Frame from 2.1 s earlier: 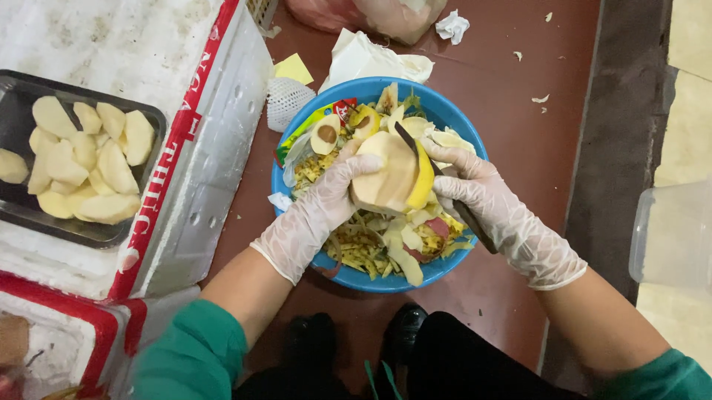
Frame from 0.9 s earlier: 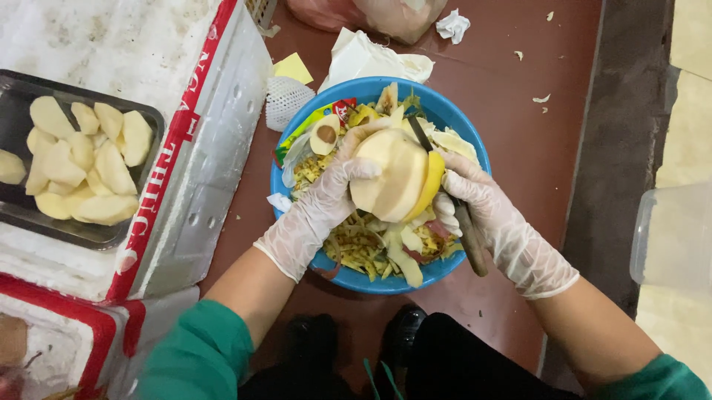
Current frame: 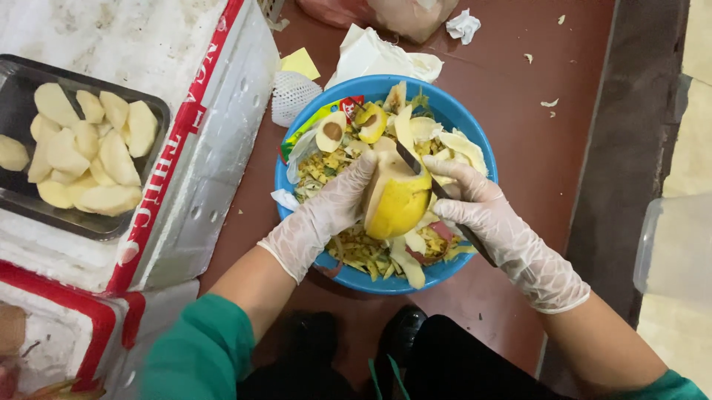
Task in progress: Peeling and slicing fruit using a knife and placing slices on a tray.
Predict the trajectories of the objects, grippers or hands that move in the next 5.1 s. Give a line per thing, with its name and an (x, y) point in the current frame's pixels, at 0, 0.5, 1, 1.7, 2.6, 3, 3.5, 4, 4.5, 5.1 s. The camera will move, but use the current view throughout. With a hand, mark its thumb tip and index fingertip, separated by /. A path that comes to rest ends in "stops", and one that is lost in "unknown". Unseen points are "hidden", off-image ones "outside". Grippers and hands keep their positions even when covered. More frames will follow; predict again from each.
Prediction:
partly peeled yellow fruit: (397, 193) (391, 208) (394, 199) (391, 204) (396, 206) (394, 205) (394, 195) stops
dark-bladed knife: (443, 199) (440, 204) (437, 206) (437, 211) (438, 213) (436, 209) (438, 199) (435, 206) (436, 200) (438, 198)
left hand: (383, 148)/(407, 144) (386, 160)/(409, 164) (401, 199)/(409, 153) (395, 220)/(412, 158) (402, 213)/(412, 158) (411, 216)/(414, 152) (413, 217)/(409, 140) (414, 217)/(414, 146) (401, 216)/(399, 146) (397, 231)/(399, 146)
right hand: (425, 207)/(421, 154) (418, 216)/(419, 169) (419, 226)/(425, 180) (412, 230)/(409, 174) (416, 228)/(419, 173) (415, 229)/(417, 167) (424, 220)/(430, 176) (409, 229)/(417, 168) (410, 214)/(411, 163) (415, 208)/(418, 168)

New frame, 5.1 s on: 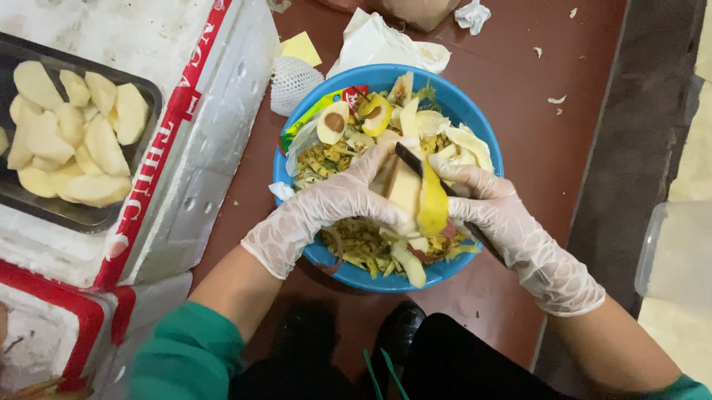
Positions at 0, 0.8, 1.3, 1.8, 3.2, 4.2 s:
partly peeled yellow fruit: (400, 187) (404, 180) (405, 178) (395, 177) (344, 141) (367, 159)
dark-bladed knife: (447, 197) (448, 186) (454, 189) (491, 193) (450, 173) (476, 182)
left hand: (405, 231)/(408, 141) (425, 203)/(420, 133) (421, 210)/(413, 136) (395, 188)/(391, 134) (324, 121)/(322, 103) (336, 117)/(371, 136)
right hand: (423, 206)/(427, 164) (425, 197)/(426, 148) (438, 195)/(436, 151) (461, 160)/(467, 132) (456, 223)/(453, 187) (458, 188)/(461, 123)

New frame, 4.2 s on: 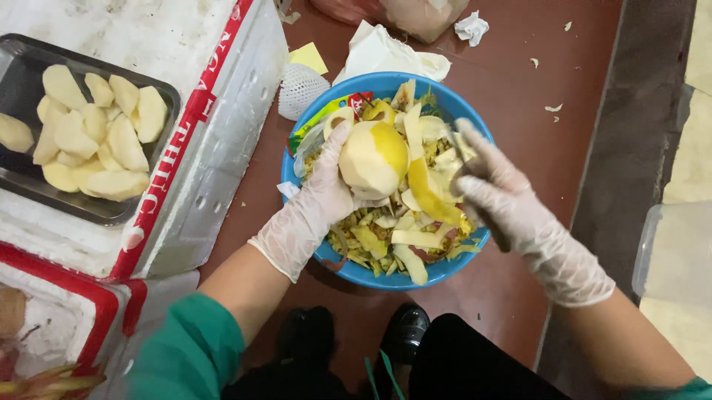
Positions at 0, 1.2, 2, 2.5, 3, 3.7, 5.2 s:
partly peeled yellow fruit: (373, 160) (386, 163) (406, 148) (397, 142) (398, 144) (406, 141) (410, 137)
dark-bladed knife: (476, 181) (437, 178) (453, 179) (441, 150) (441, 151) (455, 158) (460, 159)
left hand: (345, 120)/(377, 139) (366, 121)/(389, 142) (392, 98)/(407, 125) (383, 90)/(402, 113) (389, 97)/(396, 97) (402, 109)/(398, 92) (440, 147)/(415, 82)
right hand: (459, 186)/(462, 126) (441, 200)/(436, 150) (432, 198)/(440, 126) (413, 173)/(419, 119) (414, 166)/(418, 118) (441, 155)/(442, 126) (442, 146)/(444, 112)

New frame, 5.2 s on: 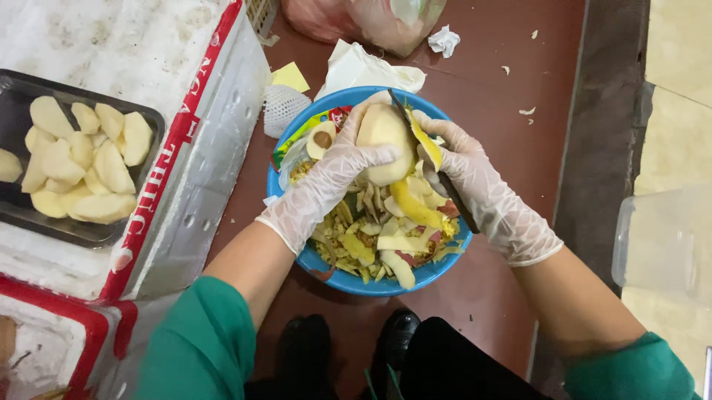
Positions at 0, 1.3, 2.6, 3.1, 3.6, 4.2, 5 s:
partly peeled yellow fruit: (385, 144) (383, 153) (372, 159) (379, 161) (382, 158) stops
dark-bladed knife: (434, 162) (436, 163) (404, 175) (414, 173) (421, 168) (424, 174) (430, 170)
left hand: (413, 152)/(387, 93) (395, 158)/(383, 105) (360, 127)/(378, 144) (366, 129)/(388, 140) (374, 139)/(383, 126) (373, 140)/(369, 110) (397, 141)/(372, 97)
right hand: (415, 151)/(416, 119) (427, 144)/(429, 135) (392, 192)/(392, 138) (405, 184)/(401, 137) (401, 176)/(404, 136) (407, 171)/(410, 131) (420, 161)/(416, 128)

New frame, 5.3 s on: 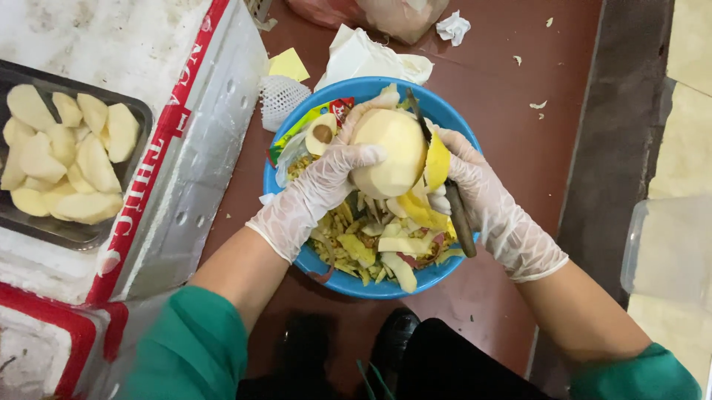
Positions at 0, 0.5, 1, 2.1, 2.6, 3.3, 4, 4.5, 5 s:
partly peeled yellow fruit: (387, 153) (389, 156) (372, 156) (373, 152) (376, 154) (375, 147) (380, 141) (385, 143) (380, 145)
dark-bladed knife: (441, 170) (443, 171) (455, 169) (409, 183) (416, 166) (425, 171) (433, 167) (439, 166) (429, 173)
left hand: (405, 144)/(382, 91) (384, 147)/(381, 99) (359, 133)/(369, 103) (353, 117)/(378, 134) (357, 124)/(379, 138) (358, 128)/(374, 122) (365, 130)/(356, 90) (371, 131)/(366, 89) (354, 114)/(361, 105)
right hand: (431, 154)/(427, 129) (434, 154)/(430, 137) (441, 154)/(440, 121) (394, 206)/(395, 134) (396, 183)/(403, 135) (407, 174)/(409, 131) (422, 151)/(421, 120) (434, 148)/(427, 139) (418, 161)/(424, 130)

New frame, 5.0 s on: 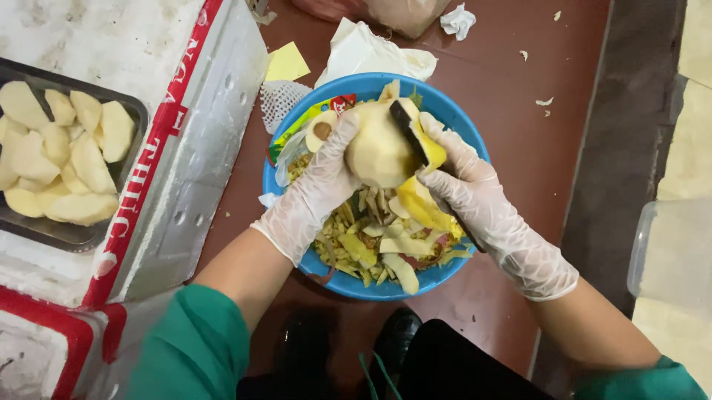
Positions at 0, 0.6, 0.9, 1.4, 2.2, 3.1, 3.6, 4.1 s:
partly peeled yellow fruit: (384, 144) (376, 156) (375, 161) (380, 158) (362, 143) (381, 147) (384, 146) (385, 136)
dark-bladed knife: (435, 173) (434, 180) (432, 183) (440, 179) (480, 153) (414, 169) (421, 174) (436, 156)
left hand: (358, 112)/(365, 102) (347, 119)/(362, 104) (350, 120)/(365, 109) (361, 138)/(384, 109) (328, 101)/(366, 115) (351, 107)/(389, 124) (351, 116)/(382, 121) (345, 105)/(375, 104)
right hand: (424, 162)/(429, 129) (417, 178)/(420, 126) (417, 193)/(418, 140) (436, 172)/(431, 146) (448, 166)/(463, 102) (404, 189)/(412, 134) (394, 178)/(406, 124) (410, 155)/(424, 110)

